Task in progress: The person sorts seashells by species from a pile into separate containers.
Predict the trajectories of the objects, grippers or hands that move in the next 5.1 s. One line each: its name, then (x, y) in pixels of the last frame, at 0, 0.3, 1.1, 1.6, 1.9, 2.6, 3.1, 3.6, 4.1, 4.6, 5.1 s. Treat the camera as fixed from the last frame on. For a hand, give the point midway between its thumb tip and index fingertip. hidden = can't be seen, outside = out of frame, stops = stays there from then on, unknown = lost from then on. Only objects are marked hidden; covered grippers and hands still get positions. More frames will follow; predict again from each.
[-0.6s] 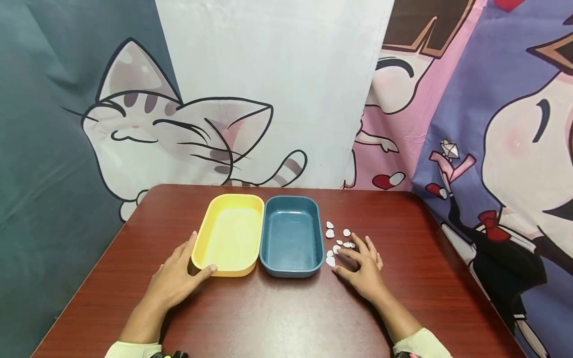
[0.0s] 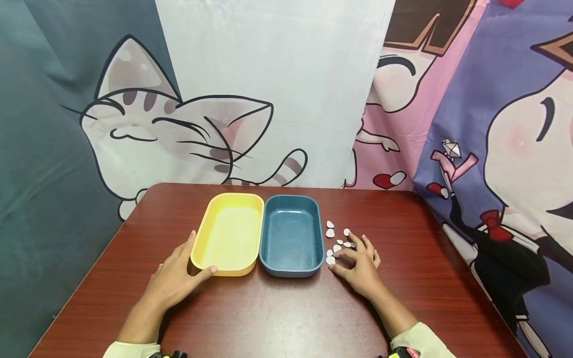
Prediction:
round white seashell: (330, 260) (331, 259) (336, 260) (334, 243) (328, 235) (272, 228) stops
right hand: (332, 265) (333, 265) (338, 265) (336, 249) (329, 242) (319, 233) (333, 231) (335, 237) (337, 247) (336, 251) (336, 252)

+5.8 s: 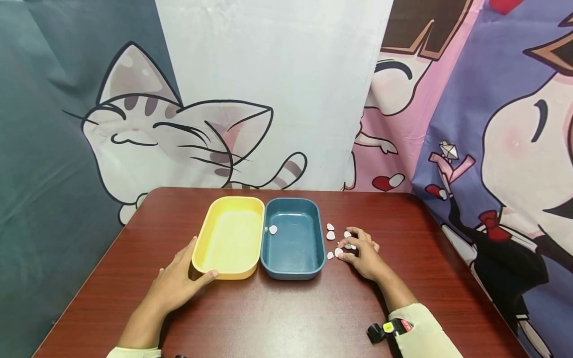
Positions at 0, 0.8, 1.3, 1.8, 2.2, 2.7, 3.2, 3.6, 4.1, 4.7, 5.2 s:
round white seashell: (338, 253) (336, 240) (326, 234) (311, 254) stops
right hand: (337, 254) (336, 243) (325, 236) (319, 231) (327, 227) (333, 231) (332, 235) (331, 240) (331, 239) (332, 237) (331, 228)

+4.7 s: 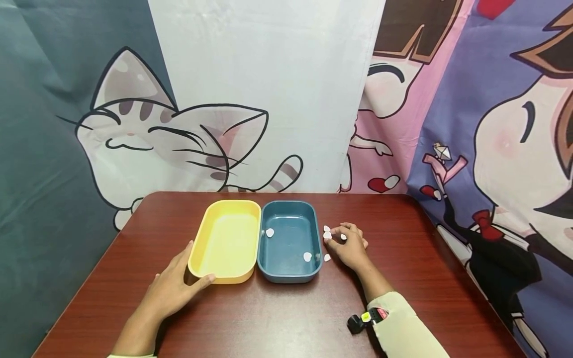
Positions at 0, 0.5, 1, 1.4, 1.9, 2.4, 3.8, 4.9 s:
round white seashell: (327, 236) (328, 228) (322, 220) (316, 221) (300, 256) stops
right hand: (328, 239) (328, 230) (322, 222) (315, 224) (312, 223) (328, 220) (347, 233) (343, 237)

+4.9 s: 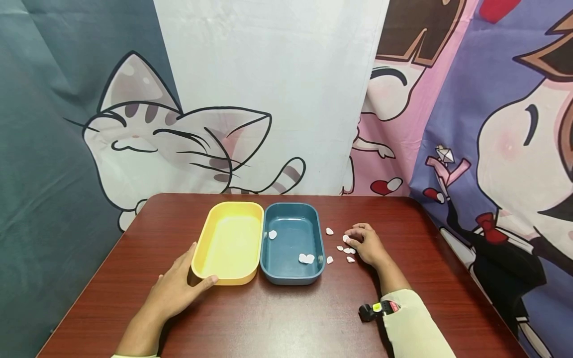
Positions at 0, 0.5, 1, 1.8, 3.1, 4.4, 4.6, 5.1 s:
round white seashell: (346, 239) (346, 236) (343, 231) (321, 229) (303, 251) stops
right hand: (346, 239) (346, 238) (344, 233) (320, 231) (328, 228) (327, 232) stops

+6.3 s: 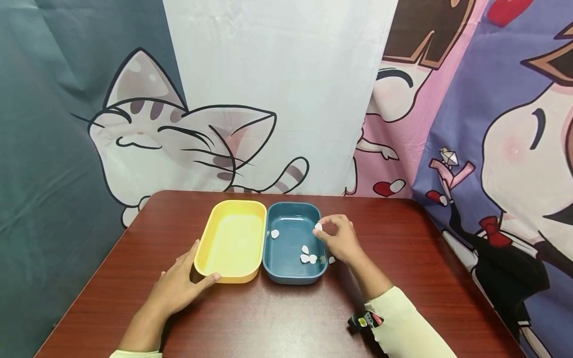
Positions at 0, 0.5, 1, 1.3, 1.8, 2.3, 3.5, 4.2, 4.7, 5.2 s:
round white seashell: (319, 227) (300, 246) stops
small white spiral seashell: hidden hidden hidden hidden hidden (341, 248) (342, 247) (338, 230) (319, 215) (283, 220)
right hand: (316, 230) (309, 235) (322, 233) (328, 237) (341, 243) (342, 247) (341, 249) (338, 231) (317, 218) (281, 222)

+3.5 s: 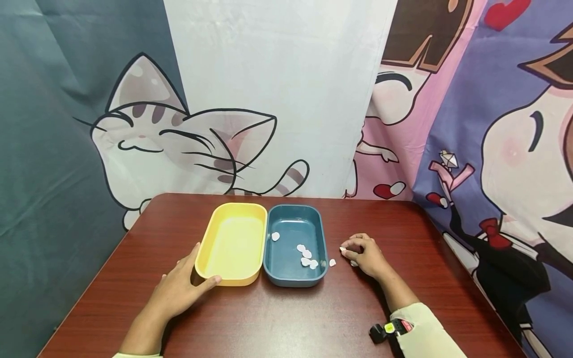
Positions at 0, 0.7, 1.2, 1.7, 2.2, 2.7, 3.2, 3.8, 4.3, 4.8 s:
small white spiral seashell: (343, 250) (339, 232) (319, 217) (283, 223) (257, 231) hidden hidden hidden hidden hidden
right hand: (341, 251) (338, 233) (318, 220) (281, 225) (254, 232) (260, 229) (292, 228) (325, 239) (336, 248) (334, 256)

